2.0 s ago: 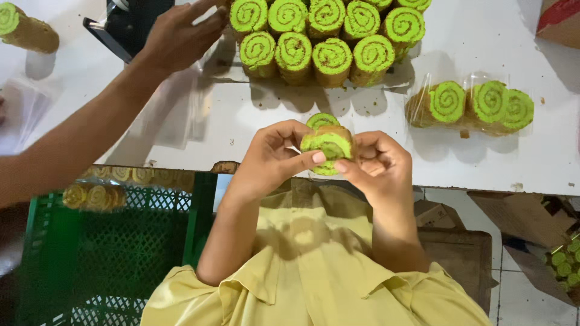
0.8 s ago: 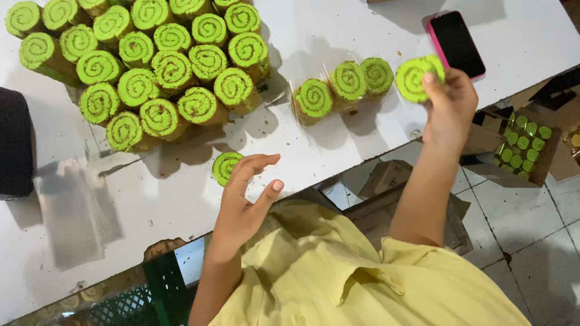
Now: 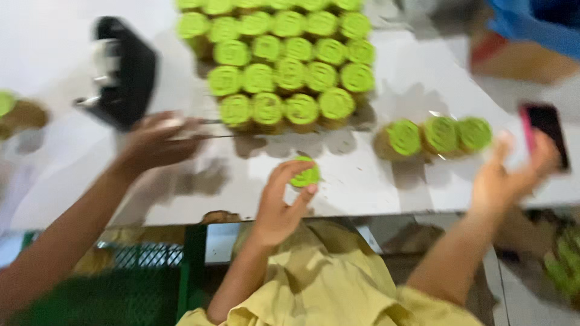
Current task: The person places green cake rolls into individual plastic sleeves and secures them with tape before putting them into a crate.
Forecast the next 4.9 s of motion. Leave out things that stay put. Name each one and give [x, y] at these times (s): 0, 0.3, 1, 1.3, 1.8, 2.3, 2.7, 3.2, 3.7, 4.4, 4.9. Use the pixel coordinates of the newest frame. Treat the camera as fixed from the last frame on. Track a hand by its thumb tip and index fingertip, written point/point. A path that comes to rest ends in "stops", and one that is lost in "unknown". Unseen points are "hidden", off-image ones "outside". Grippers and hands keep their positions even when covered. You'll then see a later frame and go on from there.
green cake roll slice: [304, 172] [304, 172] [304, 172] [304, 172] [304, 172] [304, 172] [304, 172] [304, 172] [301, 174] [297, 190] [311, 176]
clear plastic sleeve: hidden hidden hidden [159, 158] [163, 181] [248, 224] [279, 201] [278, 202] [231, 210] [247, 203] [245, 202]
left hand: [313, 187]/[312, 167] [332, 242]/[335, 188] [225, 192]/[207, 154] [167, 183]/[159, 163] [169, 192]/[165, 183] [236, 218]/[243, 205] [227, 192]/[260, 183] [244, 184]/[278, 170] [205, 192]/[237, 169] [224, 184]/[247, 160] [222, 189]/[245, 163]
right hand: [504, 139]/[528, 134] [369, 178]/[313, 170] [321, 240]/[262, 233] [331, 213]/[308, 192] [332, 204]/[315, 188] [311, 207]/[287, 183] [302, 196]/[304, 195] [309, 176]/[319, 157] [320, 184]/[288, 173] [303, 209]/[283, 171] [312, 195]/[299, 159]

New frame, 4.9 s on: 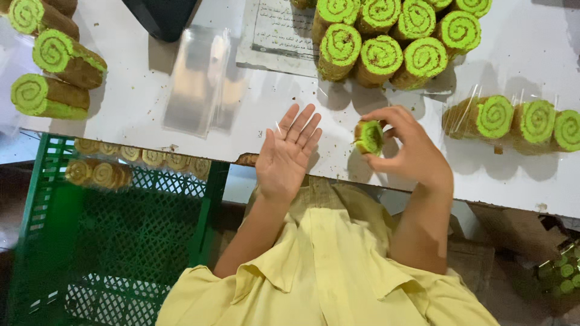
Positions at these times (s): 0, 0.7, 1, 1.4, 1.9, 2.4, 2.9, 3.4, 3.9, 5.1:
green cake roll slice: [369, 138] [316, 134] [311, 132] [319, 137] [324, 152] [321, 154] [313, 151] [315, 164] [326, 150] [305, 134]
clear plastic sleeve: [290, 149] [309, 159] [305, 157] [315, 150] [320, 153] [322, 155] [313, 154] [315, 164] [326, 149] [304, 136]
left hand: [268, 130]/[297, 106] [287, 134]/[313, 112] [282, 130]/[310, 108] [309, 142]/[319, 111] [321, 152]/[329, 123] [331, 163]/[330, 130] [319, 160]/[318, 129] [320, 160]/[327, 137] [316, 159]/[313, 146] [198, 111]/[192, 92]
right hand: [367, 158]/[362, 115] [314, 156]/[329, 122] [311, 164]/[315, 162] [330, 140]/[340, 138] [366, 131]/[375, 111] [335, 160]/[342, 158] [328, 170]/[320, 158] [346, 167]/[344, 151] [340, 155]/[341, 151] [313, 136]/[318, 129]

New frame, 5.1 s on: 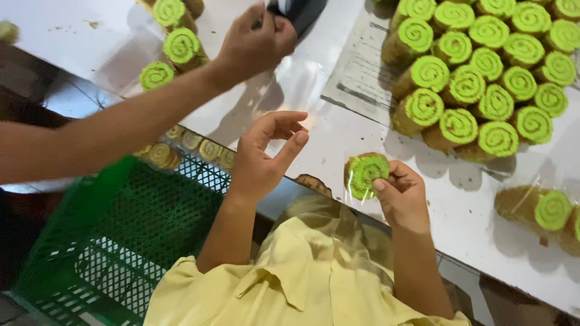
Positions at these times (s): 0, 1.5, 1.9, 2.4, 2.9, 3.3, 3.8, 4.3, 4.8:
green cake roll slice: [368, 175] [365, 159] [371, 163] [378, 164] [387, 180] [403, 194] [468, 224] outside outside
clear plastic sleeve: [365, 177] [363, 159] [370, 162] [379, 160] [389, 181] [409, 195] [474, 225] outside hidden
piece of clear tape: hidden [264, 22] [271, 38] [328, 110] [370, 131] [395, 148] hidden hidden hidden
left hand: [307, 134]/[305, 117] [264, 31]/[262, 42] [270, 39]/[269, 43] [315, 149]/[326, 140] [382, 195]/[372, 131] [405, 205]/[395, 148] [454, 227]/[445, 172] [459, 207]/[450, 177] outside/[547, 294]
right hand: [374, 179]/[380, 174] [374, 166]/[377, 159] [382, 169]/[381, 157] [382, 167]/[393, 160] [385, 195]/[401, 189] [407, 212]/[421, 208] [500, 249]/[505, 239] outside outside/[504, 256]

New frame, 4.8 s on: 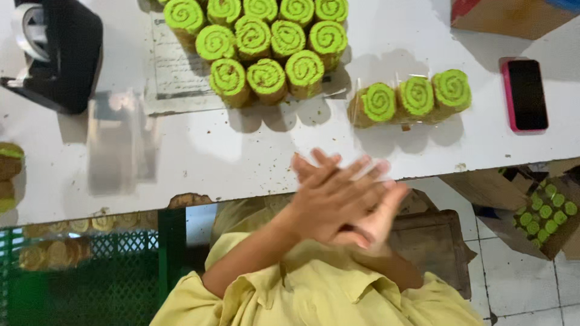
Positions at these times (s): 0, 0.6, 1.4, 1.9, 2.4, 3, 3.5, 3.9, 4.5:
stack of wrapped green cake slices: [373, 105] [373, 105] [377, 101] [270, 159] outside [157, 270] [152, 267] [121, 294] [121, 294]
stack of wrapped green cake slices: [448, 94] [448, 94] [453, 92] [390, 119] [341, 139] [210, 239] [144, 274] [191, 233] [141, 285]
left hand: [366, 243]/[382, 182] [353, 117]/[331, 107] [391, 107]/[348, 94] [275, 165]/[261, 146] [92, 323]/[80, 316] [167, 267]/[164, 250] [168, 262]/[167, 261] [113, 279]/[116, 265] [155, 296]/[157, 272]
right hand: [423, 192]/[347, 169] [472, 74]/[471, 80] [448, 85]/[450, 86] unknown

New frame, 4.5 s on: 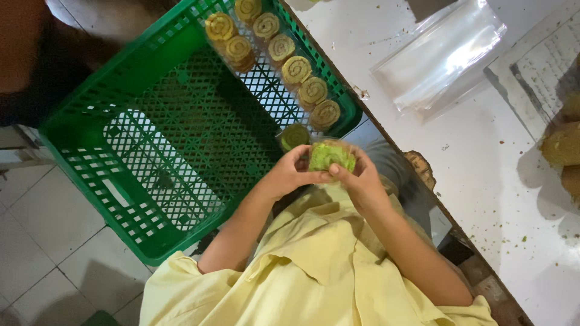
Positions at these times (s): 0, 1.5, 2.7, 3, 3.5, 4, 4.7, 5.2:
stack of wrapped green cake slices: [331, 158] [260, 111] [283, 114] [287, 116] [280, 118] [281, 117] [275, 123] [275, 123]
green plastic crate: [198, 122] [194, 122] [195, 118] [195, 120] [195, 117] [209, 104] stops
left hand: [333, 179]/[325, 155] [260, 118]/[261, 107] [294, 123]/[277, 115] [300, 127]/[279, 119] [285, 113]/[269, 100] [282, 106]/[275, 103] [295, 108]/[289, 82] [492, 248]/[535, 224]
right hand: [330, 165]/[336, 147] [334, 128]/[350, 100] [330, 130]/[347, 103] [332, 128]/[347, 100] [336, 117]/[357, 97] [387, 141]/[382, 132] [398, 166]/[384, 165] [572, 320]/[503, 254]

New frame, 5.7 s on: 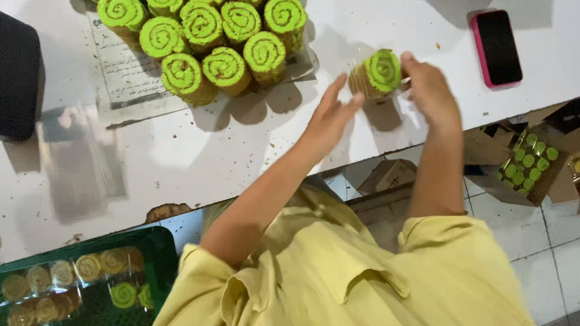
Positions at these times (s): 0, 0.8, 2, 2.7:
stack of wrapped green cake slices: [376, 74] [339, 116] [122, 288] [93, 309]
left hand: [357, 99]/[342, 76] [334, 153]/[296, 88] [110, 289]/[109, 282] [96, 305]/[73, 305]
right hand: [407, 53]/[393, 74] [351, 127]/[352, 93] [146, 284]/[128, 258] [142, 284]/[124, 259]

